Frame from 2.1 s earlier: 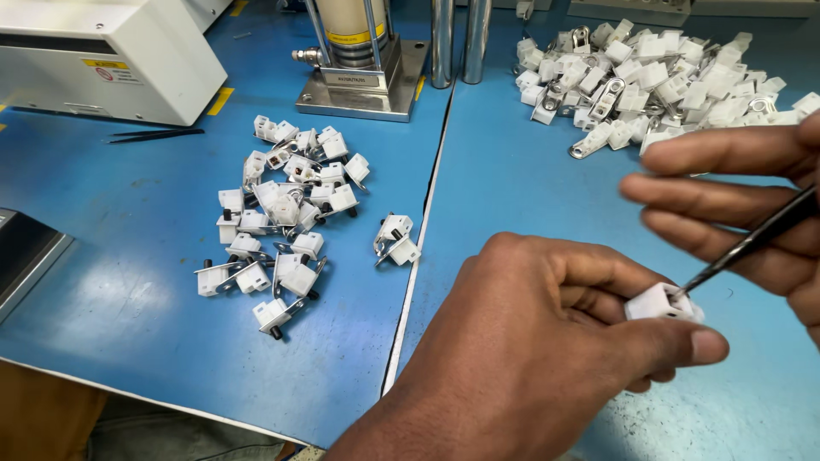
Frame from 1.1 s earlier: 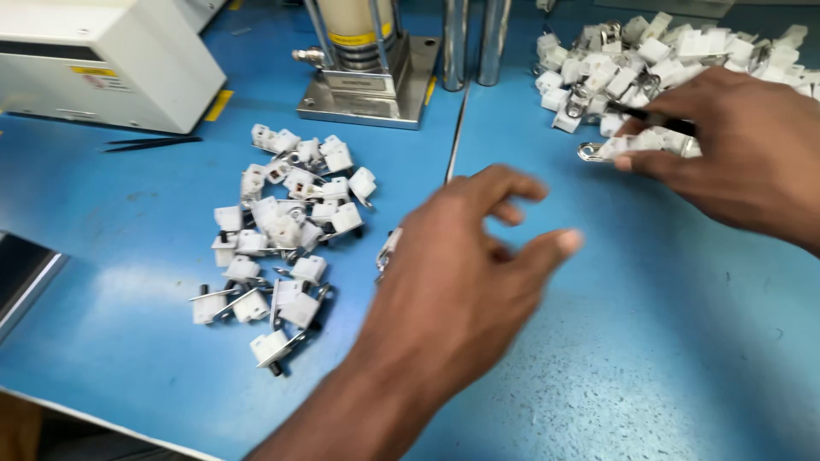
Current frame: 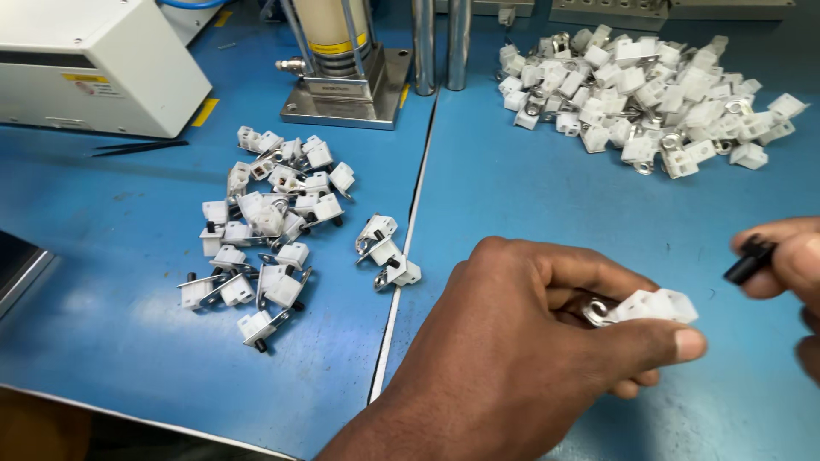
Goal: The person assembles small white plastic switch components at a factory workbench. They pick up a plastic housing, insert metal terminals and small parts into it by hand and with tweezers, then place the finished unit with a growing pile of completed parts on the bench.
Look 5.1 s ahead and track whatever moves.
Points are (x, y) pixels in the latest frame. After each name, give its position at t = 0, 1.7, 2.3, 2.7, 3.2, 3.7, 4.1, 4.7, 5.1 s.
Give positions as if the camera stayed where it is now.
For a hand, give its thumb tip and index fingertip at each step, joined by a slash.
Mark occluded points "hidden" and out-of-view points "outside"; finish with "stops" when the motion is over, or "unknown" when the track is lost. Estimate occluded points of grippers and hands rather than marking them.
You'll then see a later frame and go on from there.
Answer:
black metal tweezers: hidden hidden (684, 318) (779, 326) outside outside outside outside outside
white switch housing with metal tab: (647, 309) (500, 282) (432, 235) stops
white switch housing with metal tab: (685, 159) (685, 159) (585, 322) (598, 413) outside outside outside (790, 334) (750, 283)
black plunger with copper contacts: hidden hidden hidden hidden hidden hidden outside (801, 301) hidden
left hand: (687, 343)/(651, 325) (529, 301)/(510, 315) (603, 341)/(578, 321) (650, 437)/(617, 443) outside outside/(792, 429) outside outside/(767, 322) (804, 318)/(744, 288)
right hand: (737, 275)/(730, 276) (698, 177)/(722, 166) (663, 327)/(686, 315) (755, 361)/(782, 354) (814, 354)/outside (803, 334)/outside outside outside outside/(815, 123)

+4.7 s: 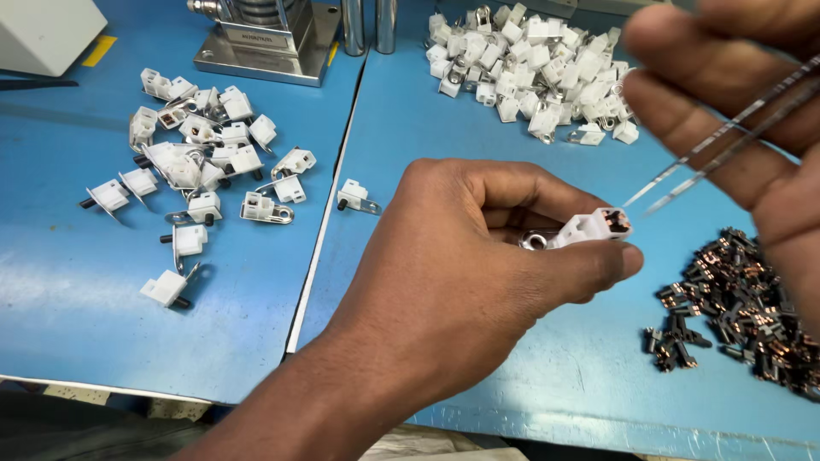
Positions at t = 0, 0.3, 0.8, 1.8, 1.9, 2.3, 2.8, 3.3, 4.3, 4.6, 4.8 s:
black metal tweezers: (730, 134) (681, 131) (624, 120) (706, 345) (720, 335) (618, 282) (658, 192) (637, 174) (587, 130) stops
white switch housing with metal tab: (587, 229) (570, 199) (397, 232) (289, 229) stops
white switch housing with metal tab: (588, 134) (588, 134) (585, 132) (497, 305) (501, 305) (501, 309) (512, 230) (486, 163) (515, 175) (415, 245) (360, 235)
white switch housing with metal tab: hidden hidden hidden (583, 126) (583, 126) (583, 126) (583, 126) (583, 126) (583, 126) (583, 126) (560, 171)
black plunger with copper contacts: hidden hidden hidden hidden hidden hidden (559, 211) (503, 141) hidden hidden hidden
left hand: (626, 262)/(600, 243) (609, 228)/(585, 217) (429, 256)/(410, 269) (510, 327)/(494, 322) (518, 324)/(500, 320) (511, 342)/(497, 321) (524, 250)/(522, 236) (494, 177)/(484, 165) (524, 202)/(515, 191) (431, 251)/(420, 263) (375, 243)/(359, 232)
right hand: (799, 72)/(708, 69) (738, 45)/(640, 88) (593, 111)/(602, 120) (667, 346)/(677, 334) (658, 328)/(668, 316) (581, 307)/(597, 303) (584, 235)/(581, 215) (552, 122)/(551, 92) (590, 39)/(536, 87) (592, 124)/(599, 137) (557, 139)/(582, 145)

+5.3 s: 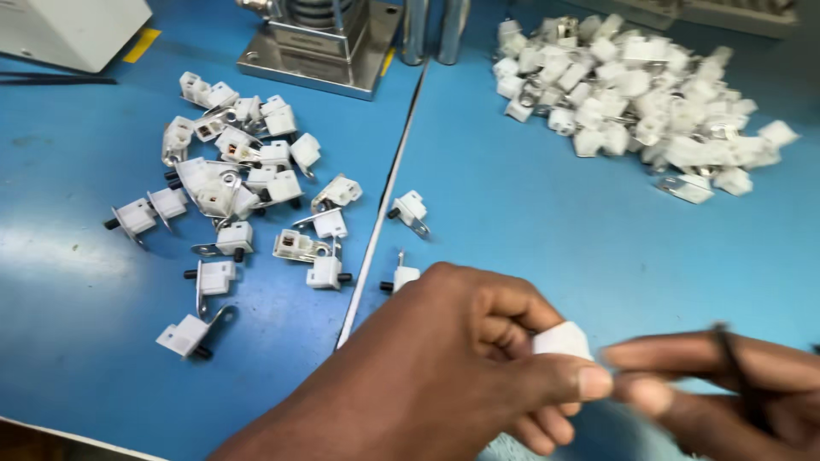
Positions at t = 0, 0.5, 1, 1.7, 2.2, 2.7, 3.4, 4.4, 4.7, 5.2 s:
black metal tweezers: (741, 378) (751, 395) (756, 398) (762, 366) outside (773, 234) (722, 251) (732, 348) (734, 364) (782, 337)
white switch housing with metal tab: (561, 342) (583, 345) (569, 326) (585, 329) (612, 338) (611, 280) (624, 304) (431, 318) (384, 322) (384, 322)
white switch housing with metal tab: hidden hidden hidden hidden hidden hidden hidden (590, 228) (596, 388) (654, 376)
black plunger with copper contacts: hidden hidden hidden hidden (705, 327) (630, 258) hidden hidden hidden hidden
black plunger with copper contacts: hidden hidden hidden hidden (678, 365) (678, 365) (678, 365) (678, 365) (678, 365) (661, 352)
left hand: (603, 367)/(584, 371) (646, 430)/(601, 409) (617, 368)/(577, 361) (628, 387)/(591, 384) (666, 402)/(625, 384) (666, 332)/(639, 322) (683, 356)/(653, 333) (605, 265)/(558, 264) (627, 416)/(598, 399) (662, 410)/(637, 383)
right hand: (637, 363)/(642, 337) (663, 405)/(683, 380) (706, 416)/(691, 390) (701, 398)/(704, 365) (705, 321)/(696, 307) (695, 275)/(673, 260) (802, 148)/(685, 122) (639, 269)/(646, 243) (676, 376)/(679, 332) (692, 370)/(711, 342)

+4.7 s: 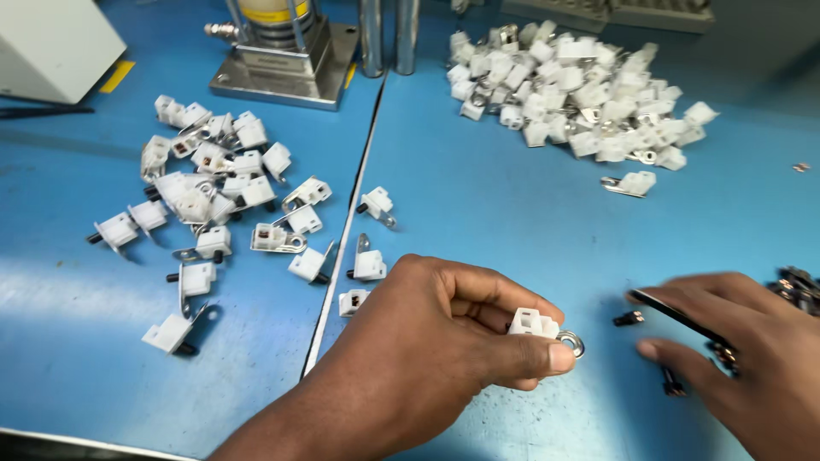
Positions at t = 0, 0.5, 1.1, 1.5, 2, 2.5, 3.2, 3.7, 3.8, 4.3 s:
black metal tweezers: (685, 320) (723, 290) (686, 251) (757, 221) (634, 260) (694, 173) (753, 343) (630, 282) (616, 284) (691, 243)
white switch housing with metal tab: (538, 328) (577, 305) (571, 296) (583, 279) (587, 279) (471, 250) (376, 226) stops
white switch housing with metal tab: (633, 183) (633, 183) (633, 183) (633, 183) (633, 183) (639, 193) (568, 324) (553, 331) (535, 318) (591, 302)
black plunger with copper contacts: (628, 319) (614, 310) (597, 295) (594, 273) hidden hidden hidden hidden hidden hidden
black plunger with copper contacts: hidden hidden hidden hidden hidden hidden (659, 339) (590, 323) (576, 319) (627, 297)
left hand: (569, 353)/(553, 349) (596, 341)/(580, 327) (580, 322)/(570, 310) (619, 315)/(593, 311) (623, 319)/(586, 312) (470, 238)/(440, 201) (598, 368)/(575, 342) (582, 358)/(578, 331) (580, 343)/(563, 323) (643, 346)/(611, 362)
right hand: (638, 338)/(637, 298) (651, 331)/(665, 304) (630, 317)/(644, 288) (819, 115)/(748, 115) (643, 139)/(579, 164) (629, 221)/(642, 202) (650, 359)/(673, 346) (599, 347)/(620, 327) (599, 314)/(613, 307) (773, 155)/(711, 132)

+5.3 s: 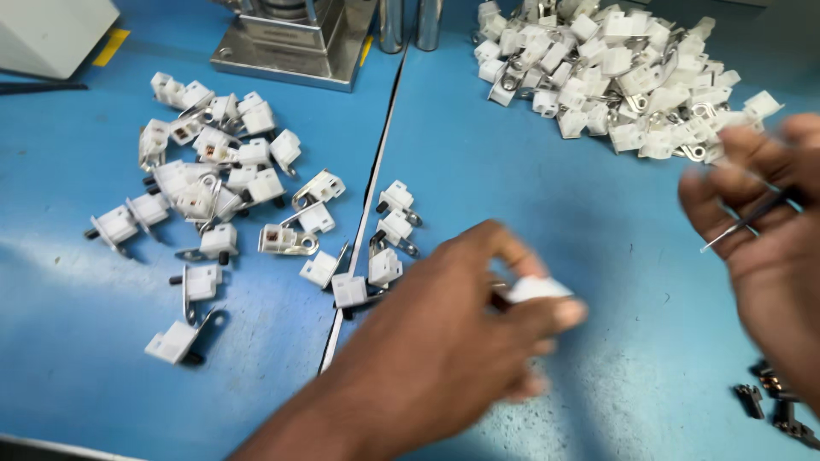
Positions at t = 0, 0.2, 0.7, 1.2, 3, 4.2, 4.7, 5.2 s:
black metal tweezers: (752, 218) (693, 128) (745, 356) (770, 373) hidden (758, 121) outside (803, 332)
white switch housing with metal tab: (536, 291) (435, 268) (394, 262) stops
white switch housing with metal tab: (660, 143) (654, 141) (595, 355) (682, 425) (691, 271) hidden (429, 243) (429, 243)
white switch housing with metal tab: hidden hidden hidden hidden hidden (686, 148) (603, 357) (595, 376)
left hand: (577, 319)/(546, 315) (463, 306)/(423, 279) (652, 374)/(610, 388) outside/(677, 436) (749, 311)/(708, 291) (545, 249)/(514, 195) (668, 392)/(627, 388) (657, 424)/(614, 385)
right hand: (767, 151)/(747, 159) (663, 163)/(695, 154) (681, 388)/(684, 377) (732, 402)/(751, 394) unknown

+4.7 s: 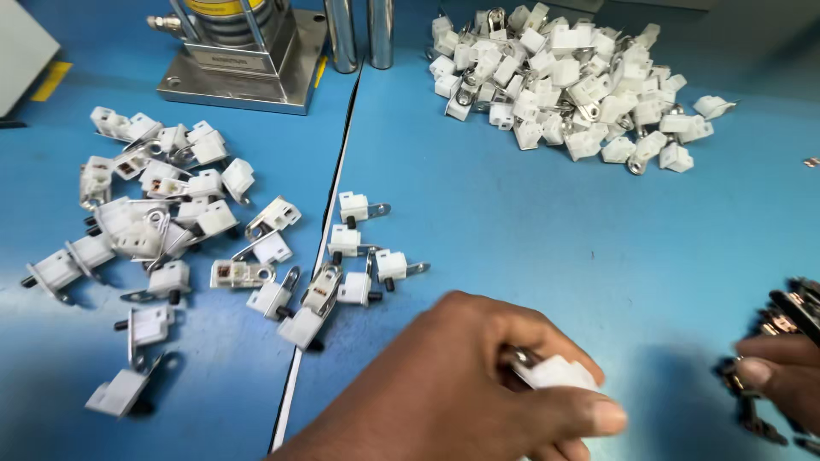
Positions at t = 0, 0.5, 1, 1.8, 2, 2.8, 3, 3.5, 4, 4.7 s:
black metal tweezers: (797, 315) (762, 324) (771, 318) (796, 298) (754, 239) (723, 233) (712, 242) (712, 131) (696, 227) (717, 328)
white switch housing with metal tab: (557, 375) (545, 382) (600, 318) (580, 286) (622, 317) (603, 273) (603, 279) (426, 277) (415, 232) (415, 232)
white switch housing with metal tab: hidden hidden hidden hidden hidden hidden hidden (652, 148) (613, 257) (597, 343)
black plunger with copper contacts: hidden (646, 397) (682, 274) (624, 324) (683, 364) (628, 283) hidden hidden hidden hidden
black plunger with copper contacts: hidden (658, 374) (658, 374) (658, 374) (658, 374) (658, 374) (658, 374) (658, 374) (658, 374) (646, 351)
left hand: (620, 408)/(589, 401) (609, 442)/(574, 400) (650, 374)/(601, 345) (637, 338)/(600, 305) (684, 380)/(633, 358) (663, 321)/(621, 308) (657, 327)/(615, 305) (458, 310)/(428, 315) (596, 289)/(546, 261) (625, 428)/(594, 393)
right hand: (693, 360)/(703, 350) (684, 339)/(703, 336) (666, 256)/(671, 275) (746, 187)/(697, 172) outside/(746, 164) (711, 120)/(660, 94) (741, 110)/(628, 135) (686, 185)/(691, 168) (643, 273)/(635, 247) (646, 325)/(645, 300)

